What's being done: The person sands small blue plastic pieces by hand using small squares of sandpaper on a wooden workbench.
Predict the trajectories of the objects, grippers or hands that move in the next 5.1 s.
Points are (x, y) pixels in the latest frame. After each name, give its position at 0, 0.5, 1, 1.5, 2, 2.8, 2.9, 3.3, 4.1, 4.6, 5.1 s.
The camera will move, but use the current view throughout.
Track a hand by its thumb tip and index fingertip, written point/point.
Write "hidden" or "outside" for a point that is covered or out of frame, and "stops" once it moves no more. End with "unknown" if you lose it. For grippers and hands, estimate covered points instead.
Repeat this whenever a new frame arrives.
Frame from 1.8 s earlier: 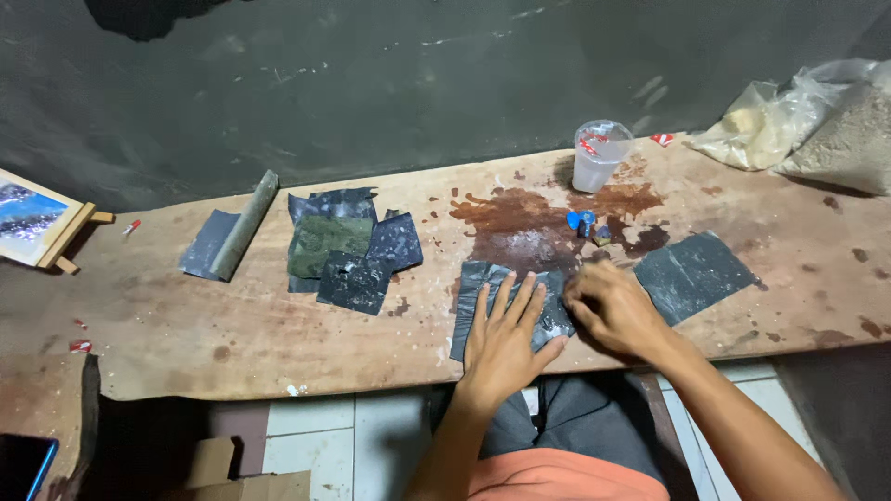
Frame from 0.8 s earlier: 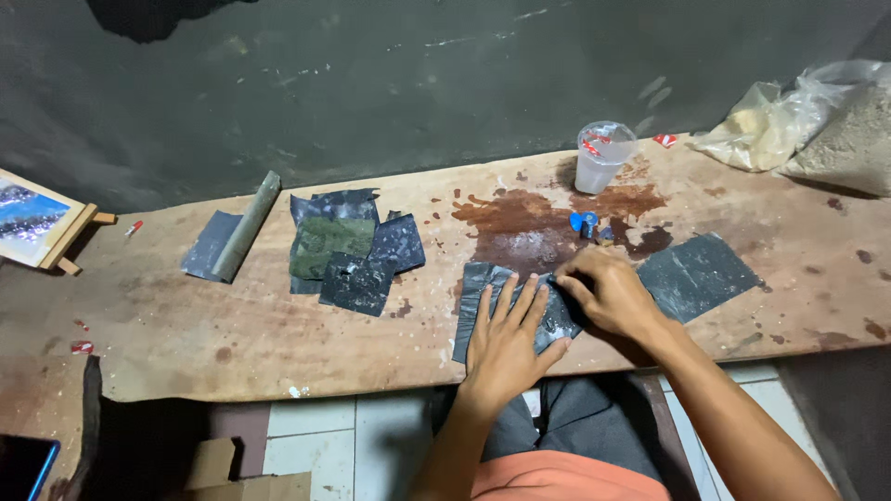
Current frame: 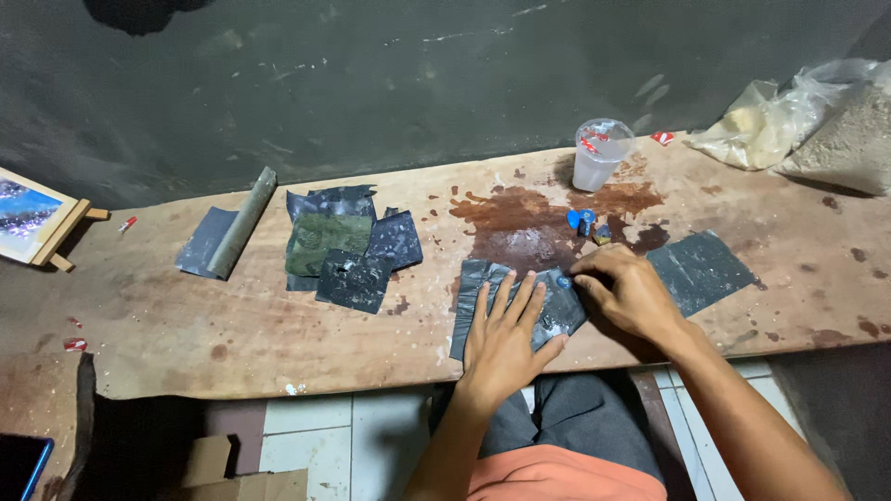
small blue plastic piece: (565, 281) (562, 288) (564, 294) (565, 301) (567, 308) (564, 307) (564, 307) (564, 309) (563, 312) (562, 308) (556, 286)
right hand: (579, 281)/(575, 273) (567, 293)/(568, 289) (559, 282)/(558, 279) (566, 298)/(565, 298) (568, 317)/(578, 315) (564, 317)/(572, 313) (561, 306)/(568, 304) (564, 316)/(572, 313) (565, 319)/(573, 317) (568, 317)/(575, 315) (558, 294)/(566, 292)

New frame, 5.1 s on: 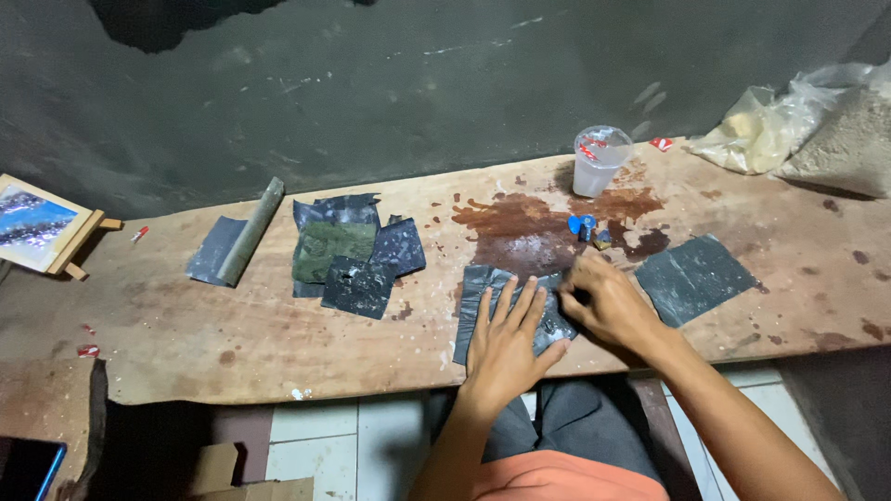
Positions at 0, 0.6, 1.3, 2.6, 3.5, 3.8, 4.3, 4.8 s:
small blue plastic piece: (557, 289) (557, 286) (558, 290) (558, 288) (565, 313) (558, 283) (566, 295) (589, 263)
left hand: (568, 344)/(542, 292) (566, 344)/(542, 293) (566, 344)/(540, 292) (565, 346)/(541, 294) (565, 345)/(541, 293) (564, 345)/(540, 294) (567, 345)/(542, 294) (546, 323)/(529, 284)
right hand: (559, 298)/(567, 296) (557, 294)/(567, 292) (561, 298)/(569, 297) (561, 296)/(570, 294) (571, 321)/(576, 317) (561, 291)/(569, 288) (570, 302)/(576, 302) (593, 269)/(588, 251)

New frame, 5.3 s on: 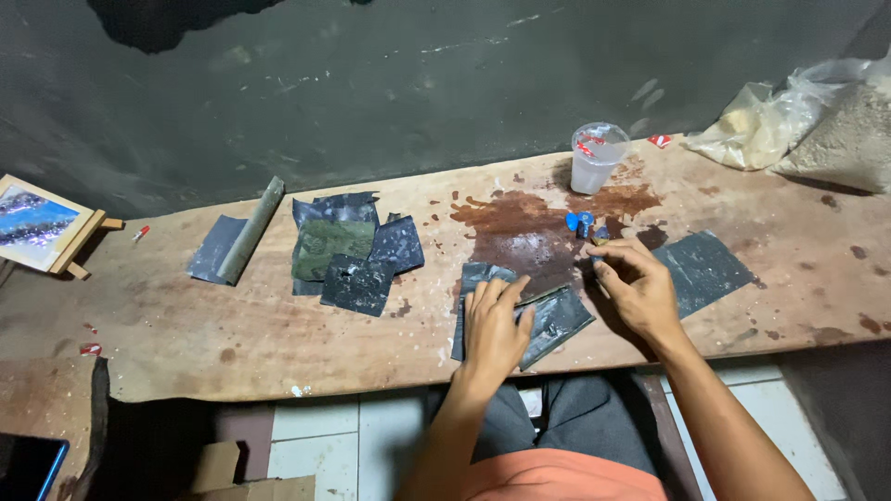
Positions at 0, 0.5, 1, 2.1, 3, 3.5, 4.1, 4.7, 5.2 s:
small blue plastic piece: (596, 259) hidden hidden (587, 265) (544, 277) (542, 293) (518, 319) (520, 323) (522, 295)
dark sandpaper square with green backing: (550, 320) (525, 263) (527, 318) (516, 298) (522, 297) (516, 296) (511, 293) (509, 298) (507, 301)
left hand: (531, 310)/(527, 283) (498, 261)/(503, 256) (540, 352)/(545, 345) (498, 306)/(481, 274) (535, 323)/(524, 284) (535, 336)/(527, 285) (494, 329)/(494, 292) (496, 333)/(494, 293) (498, 336)/(498, 298)
right hand: (596, 264)/(590, 249) (596, 264)/(589, 250) (596, 264)/(590, 253) (589, 274)/(591, 258) (549, 284)/(546, 277) (547, 295)/(540, 288) (524, 325)/(519, 317) (524, 328)/(524, 326) (527, 299)/(528, 294)

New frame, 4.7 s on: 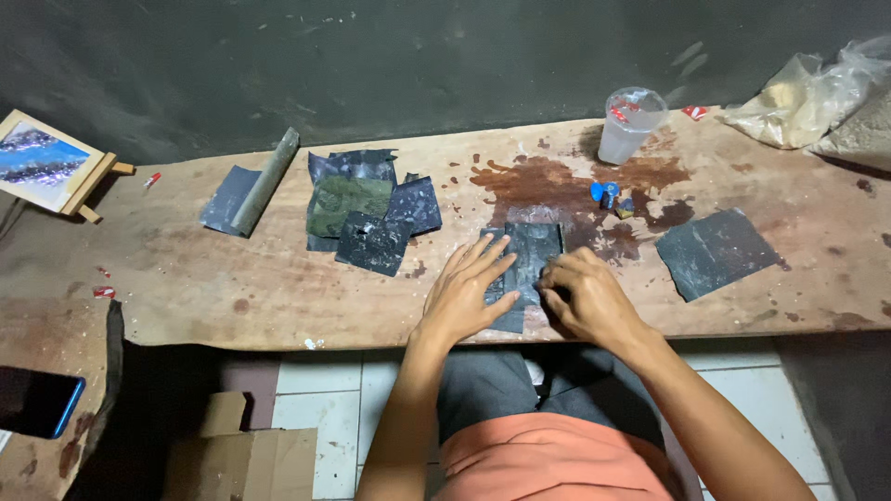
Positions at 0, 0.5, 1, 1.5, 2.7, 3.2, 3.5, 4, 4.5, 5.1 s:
small blue plastic piece: (539, 288) (542, 262) (566, 262) hidden hidden hidden hidden (560, 240) (573, 256) (579, 263)
dark sandpaper square with green backing: (530, 263) (528, 266) (532, 278) (540, 263) (545, 271) stops
left hand: (515, 296)/(514, 257) (516, 300)/(518, 262) (514, 276)/(504, 250) (561, 286)/(549, 255) (557, 308)/(560, 258) (563, 314)/(560, 261) (569, 318)/(560, 261) (574, 322)/(561, 262) (581, 328)/(566, 263) (584, 338)/(568, 263)
right hand: (542, 293)/(543, 292) (547, 265)/(548, 261) (569, 272)/(573, 265) (573, 268)/(570, 266) (568, 241)/(571, 238) (577, 257)/(576, 255) (580, 264)/(579, 259) (567, 242)/(567, 240) (579, 263)/(580, 258) (586, 271)/(588, 268)

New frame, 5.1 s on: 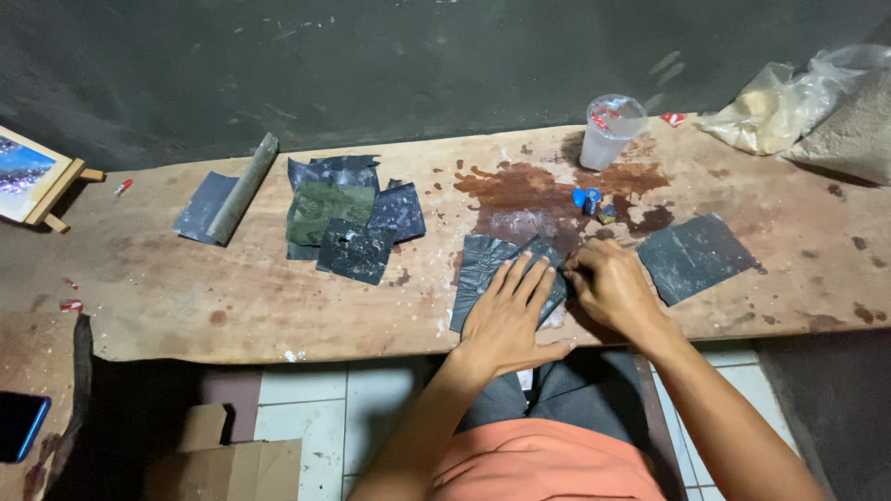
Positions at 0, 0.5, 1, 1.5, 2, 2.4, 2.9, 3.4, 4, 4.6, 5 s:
left hand: (571, 346)/(554, 271) (580, 346)/(554, 270) (577, 358)/(563, 297) (570, 360)/(569, 304) (567, 361)/(568, 309) (569, 362)/(572, 308) (565, 362)/(566, 313) (557, 360)/(568, 310) (557, 363)/(568, 293) (549, 364)/(570, 304) (550, 361)/(567, 307)
right hand: (571, 278)/(574, 275) (574, 283)/(575, 280) (565, 266)/(566, 262) (563, 263)/(564, 259) (572, 278)/(574, 274) (571, 279)/(571, 276) (563, 269)/(566, 265) (570, 278)/(570, 274) (578, 287)/(579, 282) (573, 277)/(572, 275) (564, 267)/(565, 265)

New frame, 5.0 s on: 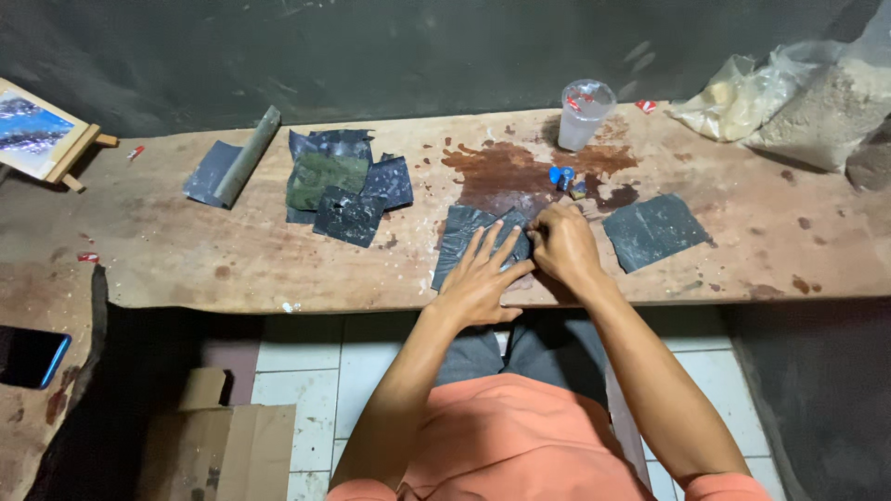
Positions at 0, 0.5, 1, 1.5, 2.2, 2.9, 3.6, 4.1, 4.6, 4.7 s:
small blue plastic piece: hidden hidden (535, 238) hidden hidden hidden hidden hidden (547, 255) (550, 242)
right hand: (535, 234)/(535, 232) (537, 237)/(540, 235) (540, 240)/(541, 237) (543, 245)/(544, 241) (536, 239)/(536, 237) (535, 236)/(537, 234) (535, 234)/(536, 230) (544, 251)/(545, 248) (552, 255)/(553, 251) (555, 244)/(557, 239)

